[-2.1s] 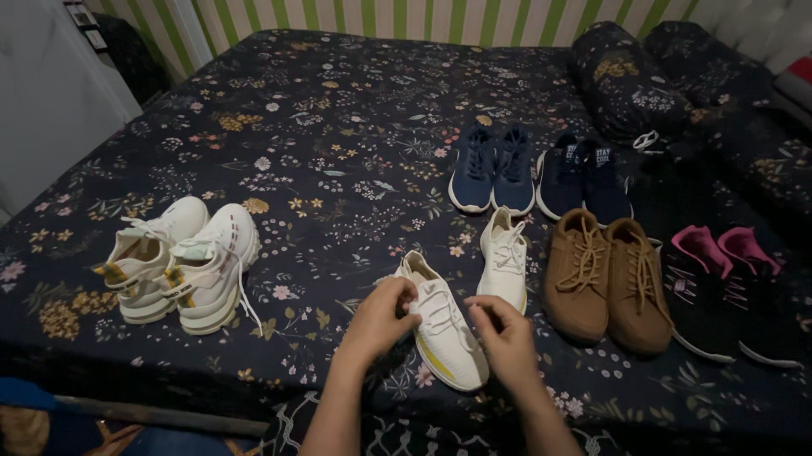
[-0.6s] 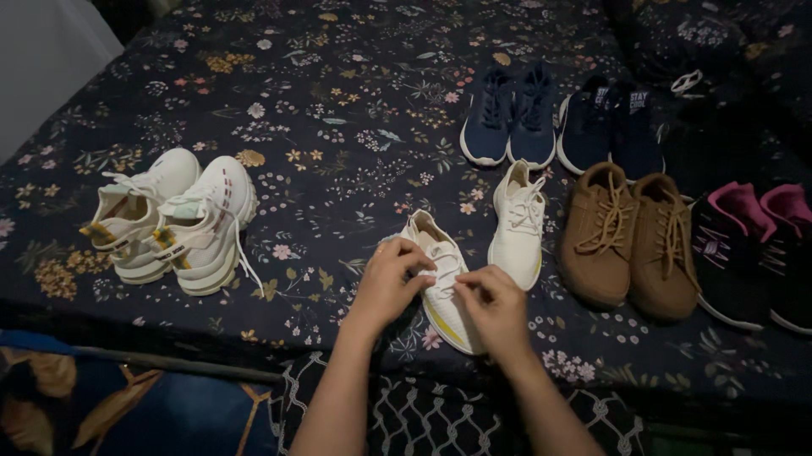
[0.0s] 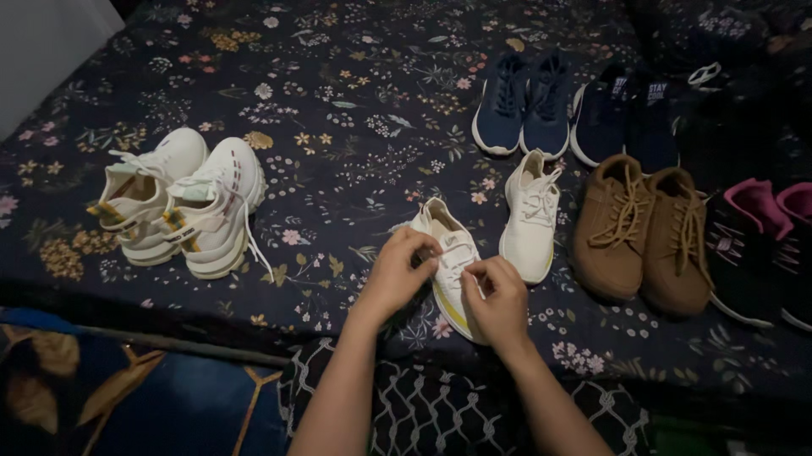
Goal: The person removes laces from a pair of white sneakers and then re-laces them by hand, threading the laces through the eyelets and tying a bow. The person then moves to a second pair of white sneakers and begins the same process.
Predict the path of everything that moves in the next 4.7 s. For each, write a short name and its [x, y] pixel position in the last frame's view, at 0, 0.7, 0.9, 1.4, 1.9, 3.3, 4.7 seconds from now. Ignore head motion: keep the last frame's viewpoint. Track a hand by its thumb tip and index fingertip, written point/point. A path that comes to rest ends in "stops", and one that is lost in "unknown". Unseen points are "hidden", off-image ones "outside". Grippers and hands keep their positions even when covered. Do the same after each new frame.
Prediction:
white sneaker with yellow sole stripe: [454, 270] [454, 267] [454, 267] [454, 265] [454, 264] [459, 283] [463, 284]
white shoelace: [454, 261] [456, 259] [457, 259] [456, 263] [454, 263] [467, 276] [470, 271]
left hand: [436, 265]/[437, 252] [446, 267]/[438, 261] [446, 271]/[439, 263] [442, 265]/[441, 258] [442, 266]/[441, 260] [450, 266]/[443, 256] [468, 277]/[462, 274]
right hand: [464, 275]/[468, 275] [460, 277]/[465, 276] [459, 277]/[465, 275] [456, 276]/[463, 275] [456, 275]/[462, 275] [505, 257]/[505, 254] [488, 262]/[487, 261]

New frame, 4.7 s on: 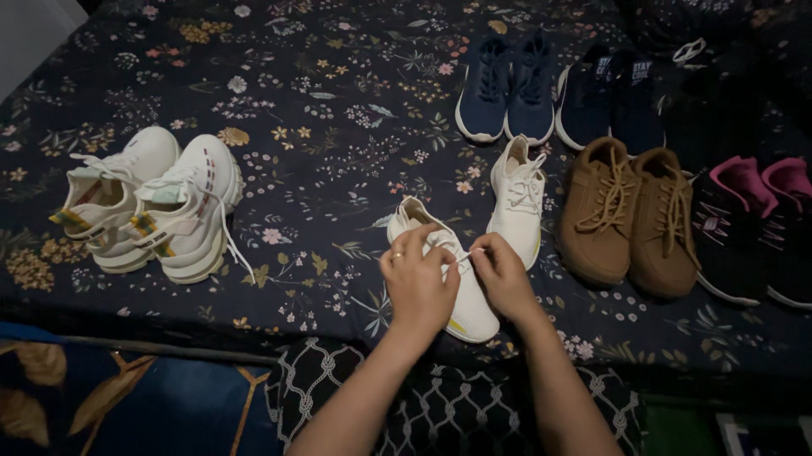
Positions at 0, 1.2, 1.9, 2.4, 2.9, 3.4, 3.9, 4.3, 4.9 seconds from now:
white shoelace: [457, 260] [456, 259] [450, 263] [448, 261] [440, 258] [440, 262] [440, 260] [450, 263] [444, 265]
left hand: [454, 266]/[448, 264] [444, 264]/[435, 245] [438, 254]/[430, 236] [435, 260]/[429, 245] [438, 264]/[431, 247] [419, 238]/[428, 221] [387, 247]/[384, 246] [438, 261]/[424, 255] [436, 268]/[427, 260]
right hand: [476, 249]/[475, 248] [476, 250]/[476, 248] [468, 254]/[465, 248] [469, 248]/[465, 236] [453, 243]/[453, 244] [451, 260]/[454, 242] [495, 244]/[482, 235] [496, 245]/[489, 238] [458, 251]/[458, 255]

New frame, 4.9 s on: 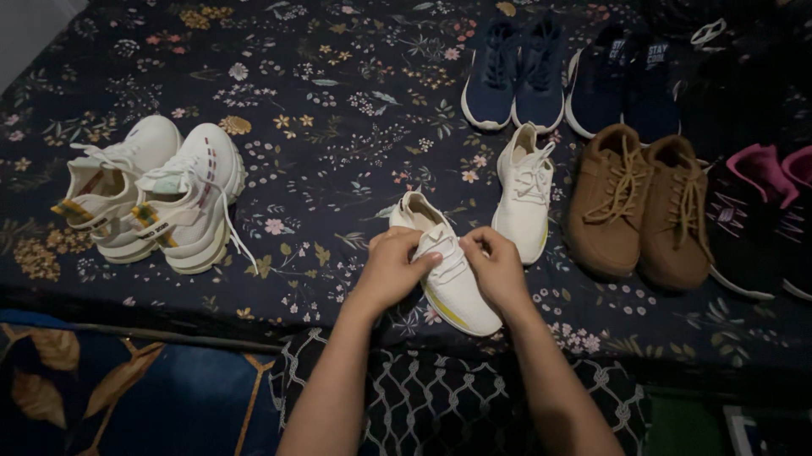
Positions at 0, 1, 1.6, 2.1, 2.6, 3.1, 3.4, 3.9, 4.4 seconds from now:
white shoelace: [448, 256] [453, 257] [448, 254] [449, 249] [458, 255] [438, 274] [441, 287] [415, 243] [420, 239]
left hand: [439, 259]/[430, 250] [429, 246]/[427, 249] [429, 246]/[425, 249] [425, 234]/[422, 232] [434, 242]/[429, 248] [437, 247]/[436, 230] [449, 290]/[469, 271] [393, 224]/[406, 213] [379, 213]/[389, 210]
right hand: [462, 241]/[463, 246] [492, 242]/[488, 237] [464, 240]/[463, 240] [495, 238]/[489, 225] [514, 154]/[503, 140] [382, 329]/[369, 327] [410, 355]/[388, 355] [458, 252]/[461, 235] [458, 249]/[460, 245]

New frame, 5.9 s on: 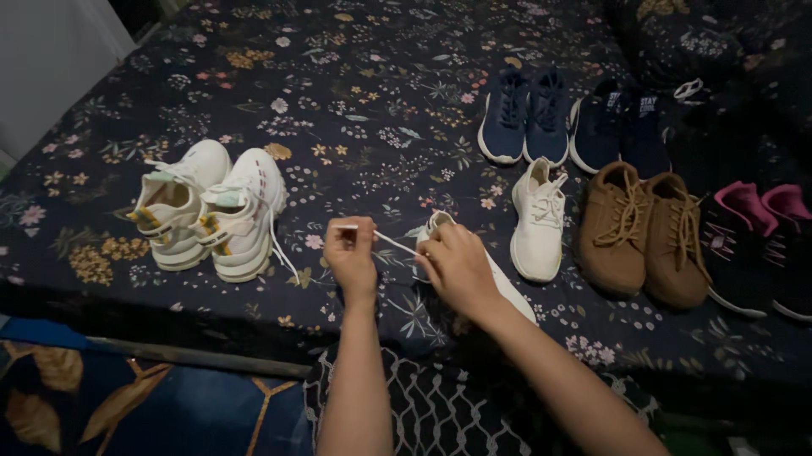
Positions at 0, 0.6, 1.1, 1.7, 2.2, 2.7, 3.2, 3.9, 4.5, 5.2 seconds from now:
white shoelace: [396, 243] [452, 267] [475, 267] [478, 266] [479, 263] [479, 264] [479, 270] [469, 266] [447, 266] [473, 267]
left hand: [368, 221]/[362, 226] [411, 245]/[412, 239] [463, 263]/[461, 239] [467, 276]/[468, 265] [464, 272]/[466, 267] [463, 272]/[465, 269] [462, 274]/[465, 269] [436, 239]/[436, 239] [339, 220]/[350, 214] [452, 270]/[443, 258]
right hand: [416, 260]/[423, 254] [356, 309]/[358, 295] [488, 279]/[485, 274] [482, 279]/[485, 275] [479, 280]/[482, 277] [476, 281]/[479, 279] [476, 285]/[477, 279] [505, 273]/[514, 266] [513, 275]/[519, 268] [494, 272]/[494, 254]

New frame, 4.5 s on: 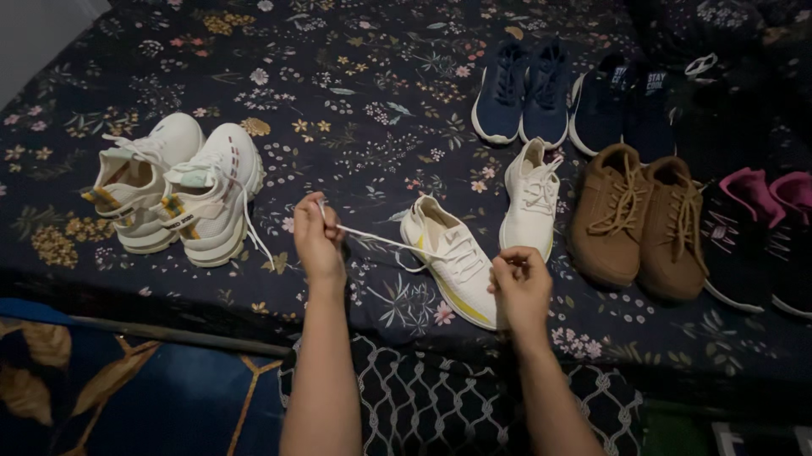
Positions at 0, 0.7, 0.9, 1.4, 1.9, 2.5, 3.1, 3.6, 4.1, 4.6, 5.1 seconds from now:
white sneaker with yellow sole stripe: [455, 262] [459, 264] [457, 268] [458, 265] [472, 270] [472, 272] stops
white shoelace: [425, 252] [450, 254] [439, 251] [453, 248] [474, 246] [476, 264] [469, 270] stops
left hand: [310, 202]/[322, 196] [429, 257]/[420, 244] [414, 237]/[412, 237] [378, 214]/[394, 219] [466, 229]/[487, 195] [446, 225]/[435, 199] [459, 257]/[452, 256] [461, 268]/[449, 262] [443, 246]/[424, 273] [443, 248]/[439, 253] [446, 252]/[440, 246]
right hand: [494, 262]/[501, 255] [471, 260]/[471, 241] [461, 259]/[452, 247] [507, 224]/[498, 222] [563, 245]/[547, 245] [518, 238]/[530, 204] [484, 259]/[485, 256] [486, 260]/[487, 257] [515, 250]/[513, 260] [496, 251]/[493, 254] [504, 246]/[503, 248]

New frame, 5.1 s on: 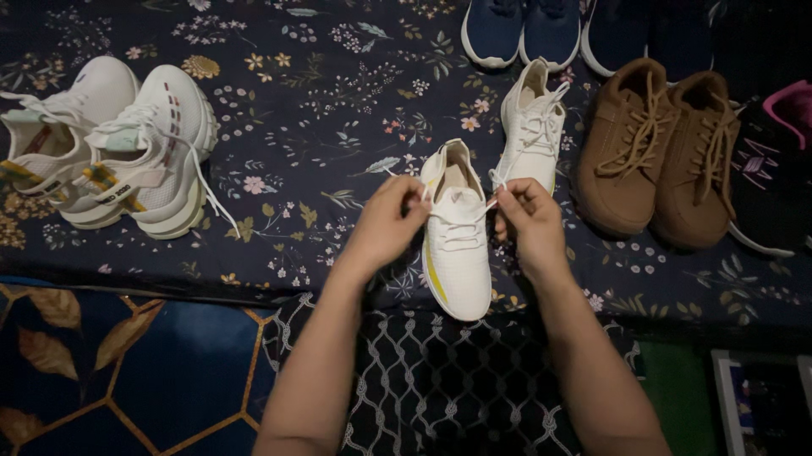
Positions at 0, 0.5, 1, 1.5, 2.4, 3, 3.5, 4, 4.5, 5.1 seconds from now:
white shoelace: [458, 224] [461, 224] [461, 220] [464, 216] [470, 208] [459, 200] stops
left hand: [430, 203]/[424, 196] [448, 208]/[443, 195] [442, 200]/[439, 201] [453, 213]/[454, 198] [468, 219]/[470, 188] [474, 213]/[480, 203] [463, 206]/[467, 196] [464, 207]/[462, 202] [466, 210]/[453, 199] [463, 216]/[465, 209]
right hand: [502, 191]/[501, 193] [486, 203]/[490, 197] [509, 197]/[507, 193] [495, 213]/[497, 202] [483, 217]/[485, 207] [488, 219]/[481, 194] [471, 226]/[474, 214] [474, 214]/[476, 195] [478, 211]/[474, 197] [477, 205]/[472, 192]

